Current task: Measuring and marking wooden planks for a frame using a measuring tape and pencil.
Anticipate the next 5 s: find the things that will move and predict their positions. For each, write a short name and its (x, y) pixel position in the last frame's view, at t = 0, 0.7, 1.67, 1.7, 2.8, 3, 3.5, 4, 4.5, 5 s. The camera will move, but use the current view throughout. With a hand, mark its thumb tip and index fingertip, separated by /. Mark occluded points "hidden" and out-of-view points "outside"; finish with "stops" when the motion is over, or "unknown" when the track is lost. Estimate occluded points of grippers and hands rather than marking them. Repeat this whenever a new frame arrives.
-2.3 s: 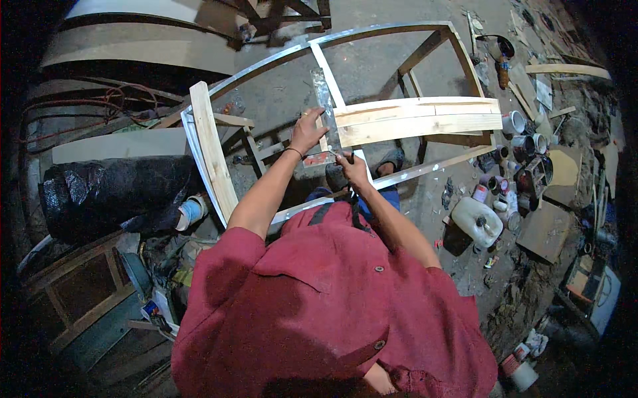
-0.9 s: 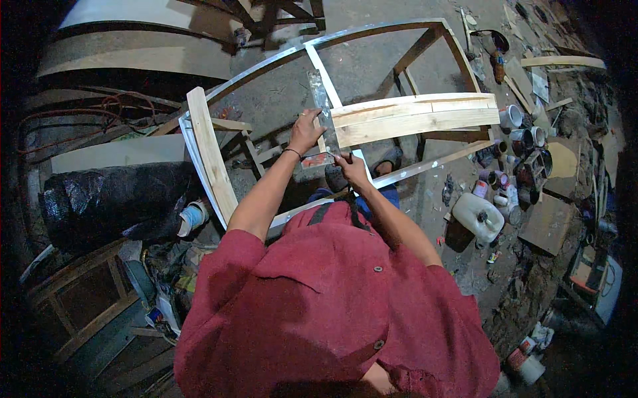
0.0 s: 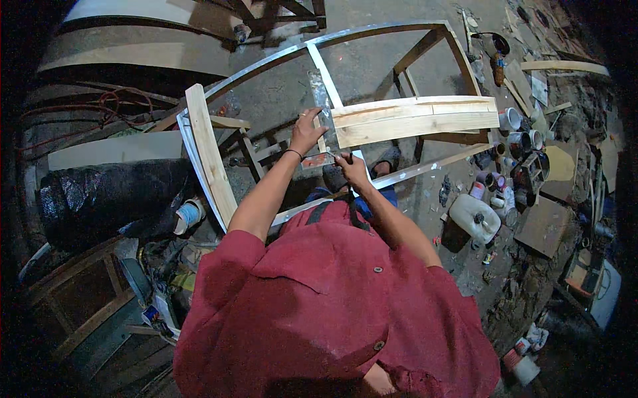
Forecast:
metal try square with red handle: (325, 115) (325, 116) (325, 115) (325, 115) (324, 113) (324, 113) (324, 110) (233, 143) (211, 155) (211, 157)
black pencil: (350, 158) (350, 159) (349, 158) (350, 158) (343, 118) (342, 129) (375, 167) (378, 169) (381, 172) (383, 177)
left hand: (327, 129)/(319, 110) (326, 129)/(320, 110) (328, 131)/(320, 110) (328, 131)/(321, 110) (327, 130)/(321, 110) (328, 130)/(322, 108) (325, 120)/(321, 111) (244, 138)/(232, 141) (223, 161)/(214, 162) (221, 164)/(210, 159)
right hand: (337, 157)/(336, 159) (336, 157)/(336, 159) (336, 156)/(333, 158) (336, 156)/(333, 158) (341, 122)/(341, 113) (344, 135)/(343, 128) (372, 170)/(371, 168) (376, 171)/(375, 167) (380, 175)/(379, 171) (383, 179)/(384, 175)

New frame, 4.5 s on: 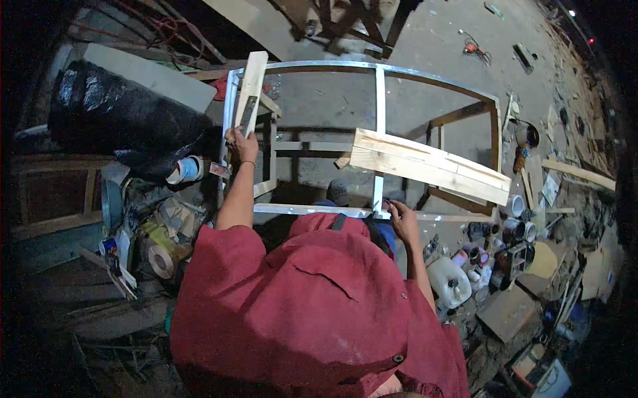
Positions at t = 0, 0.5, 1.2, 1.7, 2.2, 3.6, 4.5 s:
black pencil: (393, 204) (393, 209) (393, 215) (427, 223) (478, 241) (492, 277) (494, 262)
bundle of pale wooden planks: (433, 164) (433, 164) (433, 164) (433, 164) (440, 171) (443, 146) (439, 168)
left hand: (252, 133)/(243, 129) (249, 135)/(242, 125) (251, 119)/(247, 115) (342, 129)/(330, 111) (446, 195)/(459, 165) (444, 168)/(462, 135) (445, 182)/(442, 160)
right hand: (392, 206)/(391, 202) (393, 211)/(394, 208) (391, 215)/(392, 212) (424, 221)/(425, 217) (479, 242)/(478, 241) (492, 270)/(489, 270) (495, 259)/(492, 259)

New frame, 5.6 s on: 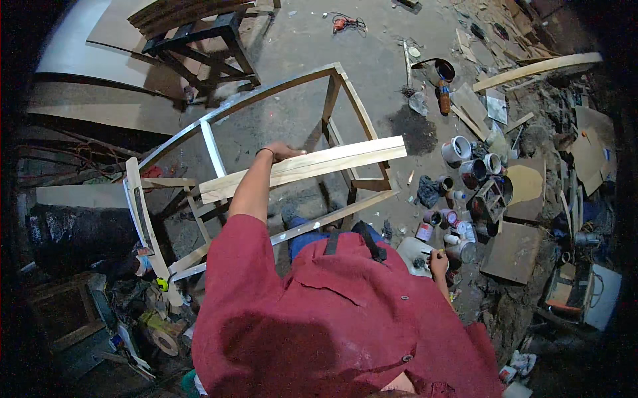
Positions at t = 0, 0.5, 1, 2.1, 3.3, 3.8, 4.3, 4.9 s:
metal try square with red handle: (142, 224) (142, 224) (149, 220) (359, 154) (399, 135) (397, 135) (367, 150) (372, 140)
black pencil: (432, 254) (405, 254) (375, 250) (382, 202) (407, 173) (407, 173) (381, 192) (375, 187)
bundle of pale wooden planks: (304, 166) (304, 166) (304, 166) (304, 166) (320, 169) stops
left hand: (304, 156)/(292, 158) (193, 178)/(190, 177) (159, 238)/(151, 236) (364, 178)/(358, 175) (357, 156)/(352, 146) (356, 156)/(349, 149) (357, 152)/(354, 139) (362, 159)/(366, 147)
right hand: (432, 250)/(431, 254) (403, 248)/(405, 251) (377, 240)/(378, 246) (376, 202)/(376, 193) (406, 166)/(405, 161) (405, 167)/(404, 163) (378, 184)/(378, 178) (367, 176)/(364, 179)

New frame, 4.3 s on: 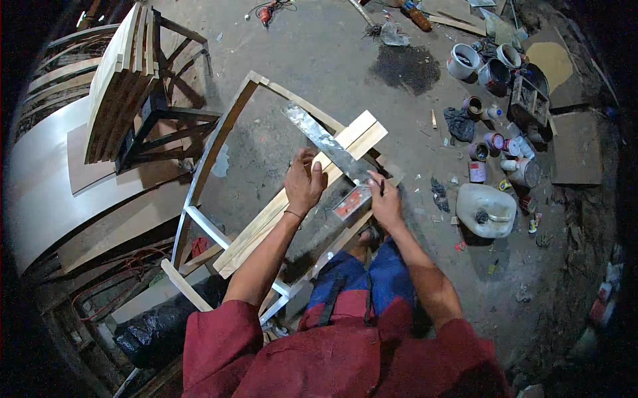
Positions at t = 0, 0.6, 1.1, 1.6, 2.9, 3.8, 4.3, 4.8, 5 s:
metal try square with red handle: (334, 151) (328, 142) (324, 142) (326, 141) (324, 145) (331, 148) (318, 149) (306, 162) (307, 162)
black pencil: (382, 187) (372, 183) (369, 182) (369, 182) (357, 147) (375, 177) (369, 179) (356, 190) (355, 191)
left hand: (321, 164)/(310, 150) (331, 169)/(329, 151) (335, 175)/(328, 151) (335, 176)/(328, 150) (331, 168)/(329, 149) (329, 165)/(329, 150) (323, 163)/(322, 149) (313, 170)/(307, 158) (318, 174)/(310, 161)
right hand: (373, 181)/(371, 171) (355, 176)/(356, 180) (355, 174)/(353, 179) (355, 174)/(354, 178) (355, 148)/(354, 139) (357, 174)/(360, 171) (353, 175)/(354, 173) (341, 187)/(344, 183) (340, 187)/(343, 180)

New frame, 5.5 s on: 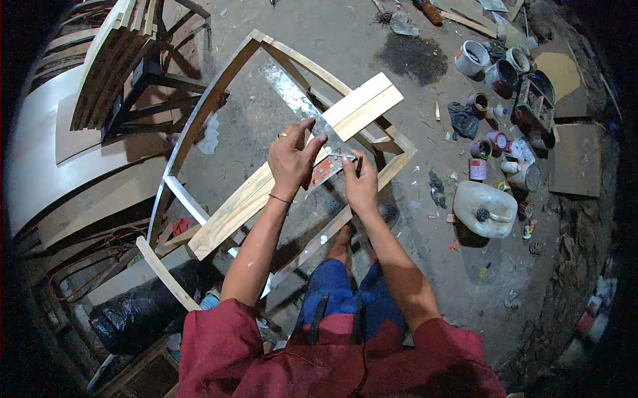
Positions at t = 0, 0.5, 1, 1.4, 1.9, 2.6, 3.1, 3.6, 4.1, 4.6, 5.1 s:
metal try square with red handle: (310, 116) (311, 118) (308, 118) (309, 118) (311, 118) (309, 116) (312, 118) (288, 180) (221, 235) (203, 230) (201, 224)
black pencil: (359, 166) (359, 168) (357, 168) (356, 168) (410, 146) (344, 124) (375, 178) (358, 218) (269, 259) (239, 257) (238, 253)
left hand: (323, 139)/(313, 125) (323, 139)/(312, 123) (321, 139)/(311, 124) (320, 139)/(310, 125) (321, 139)/(312, 124) (321, 138)/(312, 123) (321, 138)/(312, 123) (247, 204)/(236, 191) (187, 237)/(173, 231) (199, 238)/(191, 227) (202, 238)/(198, 227)
right hand: (343, 159)/(346, 153) (343, 158)/(346, 153) (342, 159)/(345, 155) (341, 159)/(344, 155) (394, 139)/(386, 134) (341, 124)/(341, 118) (370, 156)/(369, 164) (339, 221)/(340, 215) (257, 262)/(259, 258) (227, 257)/(230, 254) (226, 252)/(230, 250)

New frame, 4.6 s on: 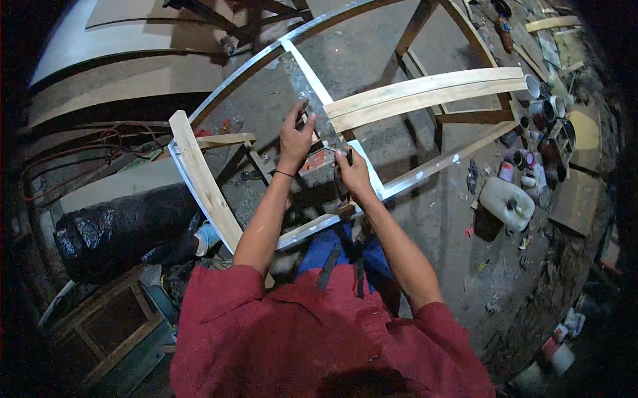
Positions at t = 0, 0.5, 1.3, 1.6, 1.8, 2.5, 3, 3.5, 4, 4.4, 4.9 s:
metal try square with red handle: (319, 111) (317, 105) (316, 102) stops
black pencil: (350, 157) (347, 153) (345, 152) (344, 151) (344, 151) (343, 151) (343, 152) (344, 151) (345, 149) (372, 137) (342, 118)
left hand: (315, 117)/(306, 102) (315, 119)/(312, 107) (322, 124)/(316, 111) stops
right hand: (336, 153)/(334, 152) (333, 147)/(332, 149) (334, 145)/(333, 145) (332, 145)/(333, 146) (332, 145)/(332, 147) (331, 146)/(331, 146) (332, 144)/(331, 146) (333, 144)/(331, 148) (333, 145)/(333, 150) (363, 134)/(363, 139) (340, 121)/(341, 112)

